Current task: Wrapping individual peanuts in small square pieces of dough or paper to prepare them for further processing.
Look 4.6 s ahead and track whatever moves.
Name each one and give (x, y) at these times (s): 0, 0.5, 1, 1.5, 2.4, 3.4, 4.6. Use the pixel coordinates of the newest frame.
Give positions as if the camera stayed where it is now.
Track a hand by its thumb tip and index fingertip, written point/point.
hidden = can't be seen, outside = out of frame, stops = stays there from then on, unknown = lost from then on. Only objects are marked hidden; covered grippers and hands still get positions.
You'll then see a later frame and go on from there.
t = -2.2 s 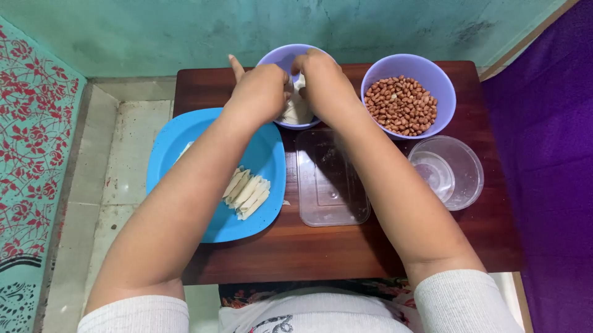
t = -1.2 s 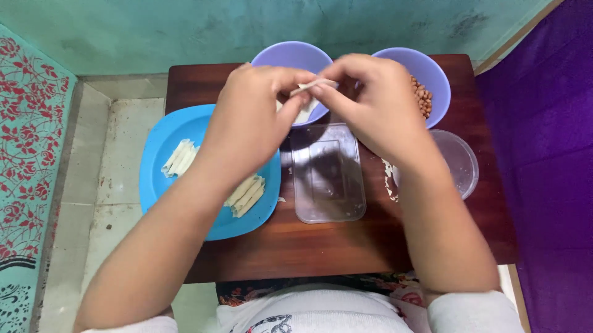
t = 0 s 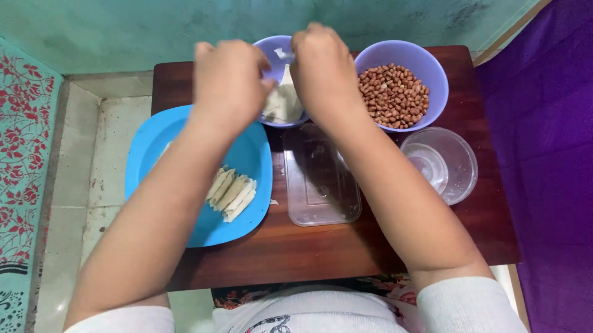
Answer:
small square dough wrapper: (284, 56) (285, 94) (283, 72) (288, 92) (328, 183) (333, 182) (340, 187)
left hand: (265, 81)/(261, 75) (261, 88)/(269, 93) (270, 73)/(279, 60) (269, 85)/(274, 78) (309, 187)/(317, 181) (332, 206)/(331, 195) (379, 121)/(373, 119)
right hand: (306, 60)/(303, 59) (305, 91)/(309, 99) (302, 76)/(298, 46) (312, 95)/(305, 61) (353, 188)/(341, 176) (373, 198)/(364, 177) (403, 107)/(403, 94)

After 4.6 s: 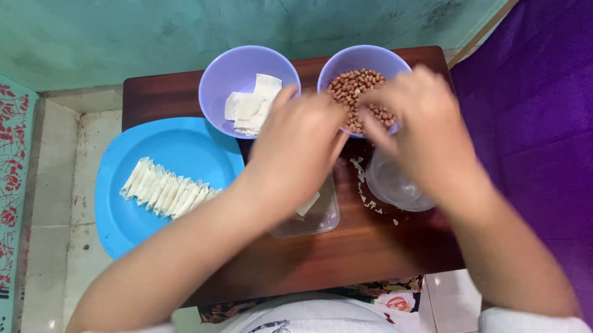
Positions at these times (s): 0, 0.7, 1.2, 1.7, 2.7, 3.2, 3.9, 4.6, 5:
small square dough wrapper: (309, 203) (301, 186) (301, 185) (298, 195) stops
left hand: (343, 132)/(336, 130) (301, 211)/(299, 202) (290, 192)/(292, 173) (285, 197)/(292, 169) (285, 207)/(288, 198) (288, 199)/(285, 193) (295, 210)/(295, 193) (297, 215)/(295, 196) (293, 210)/(290, 204)
right hand: (368, 115)/(366, 102) (312, 191)/(313, 178) (303, 191)/(300, 185) (308, 185)/(302, 176) (305, 191)/(305, 183) (308, 198)/(303, 187) (310, 209)/(303, 197) (310, 209)/(303, 198) (311, 218)/(303, 197)

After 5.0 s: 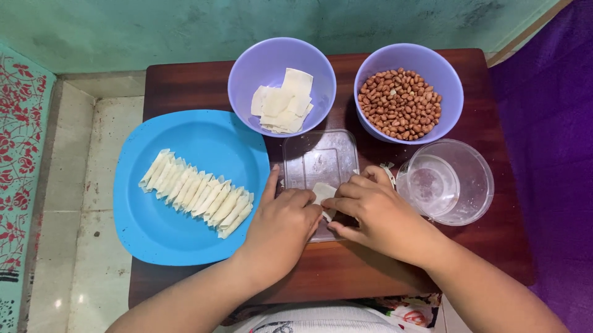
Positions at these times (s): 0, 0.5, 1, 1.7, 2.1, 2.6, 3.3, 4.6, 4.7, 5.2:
left hand: (317, 217)/(314, 210) (316, 213)/(315, 209) (322, 210)/(319, 208) (320, 215)/(321, 209) (322, 212)/(321, 205) (322, 212)/(318, 205) (321, 212)/(318, 203) stops
right hand: (336, 227)/(328, 204) (335, 218)/(329, 207) (335, 213)/(330, 209) (335, 209)/(333, 208) (333, 210)/(328, 201) (336, 220)/(333, 208) (332, 214)/(333, 207) stops

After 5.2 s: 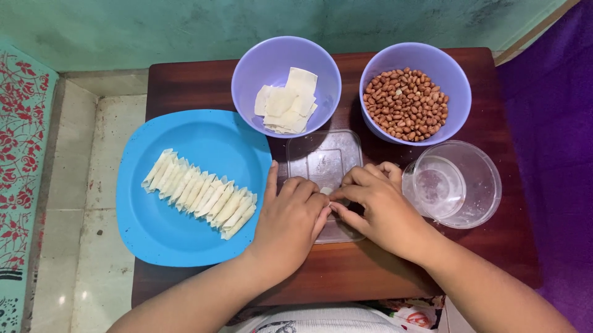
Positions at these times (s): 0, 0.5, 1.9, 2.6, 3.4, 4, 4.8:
right hand: (336, 212)/(333, 204) (338, 212)/(335, 203) (439, 184)/(439, 188) (355, 211)/(338, 198) (349, 208)/(330, 197) (348, 210)/(339, 194) (338, 214)/(336, 203)

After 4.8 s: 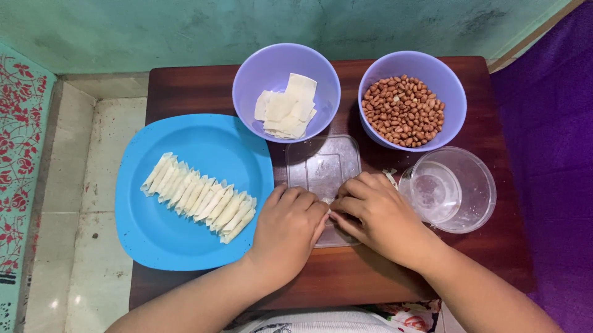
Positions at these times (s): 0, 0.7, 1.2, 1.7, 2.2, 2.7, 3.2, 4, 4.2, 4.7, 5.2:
small square dough wrapper: (328, 206) (330, 205) (333, 204) (338, 204) (335, 192) (326, 193) (329, 194) (333, 200) stops
left hand: (324, 216)/(323, 209) (324, 211)/(321, 198) (323, 208)/(321, 201) (332, 216)/(324, 212) (331, 214)/(342, 206) (328, 198)/(331, 187) (329, 200)/(330, 187) (331, 203)/(323, 178) (330, 204)/(322, 174) (327, 206)/(325, 174) (327, 211)/(327, 175)
right hand: (336, 219)/(334, 208) (335, 216)/(330, 199) (335, 215)/(332, 200) (334, 218)/(336, 203) (339, 203)/(340, 188) (337, 198)/(337, 194) (336, 201)/(333, 186) (338, 206)/(337, 197) (337, 207)/(335, 199) (339, 212)/(336, 197) (338, 215)/(336, 202)

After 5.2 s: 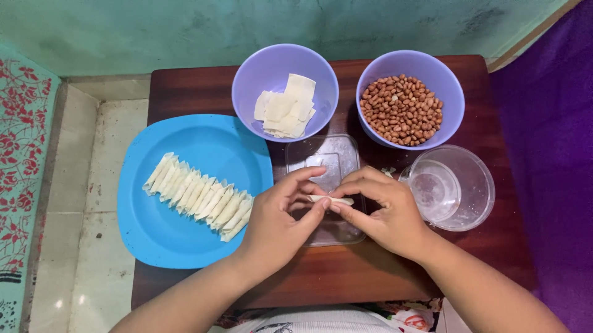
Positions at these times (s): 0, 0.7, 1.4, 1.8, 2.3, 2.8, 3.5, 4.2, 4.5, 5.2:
small square dough wrapper: (330, 200) (319, 222) (161, 195) (167, 190) (171, 192) (165, 192) hidden hidden hidden hidden
small square dough wrapper: (280, 106) (280, 106) (280, 106) (280, 106) (280, 106) (280, 106) (280, 106) (285, 109) (285, 98) (279, 90)
left hand: (325, 207)/(325, 171) (309, 234)/(318, 207) (155, 207)/(142, 175) (162, 199)/(153, 173) (166, 195)/(166, 194) (149, 190)/(144, 186) (265, 117)/(258, 117) (281, 126)/(268, 112) (263, 104)/(265, 103) (264, 90)/(267, 82)
right hand: (336, 211)/(334, 198) (323, 233)/(319, 223) (168, 196)/(167, 191) (172, 187)/(173, 187) (172, 184)/(177, 184) (164, 182)/(157, 172) (309, 108)/(302, 101) (294, 102)/(292, 101) (305, 110)/(281, 94) (311, 91)/(304, 83)

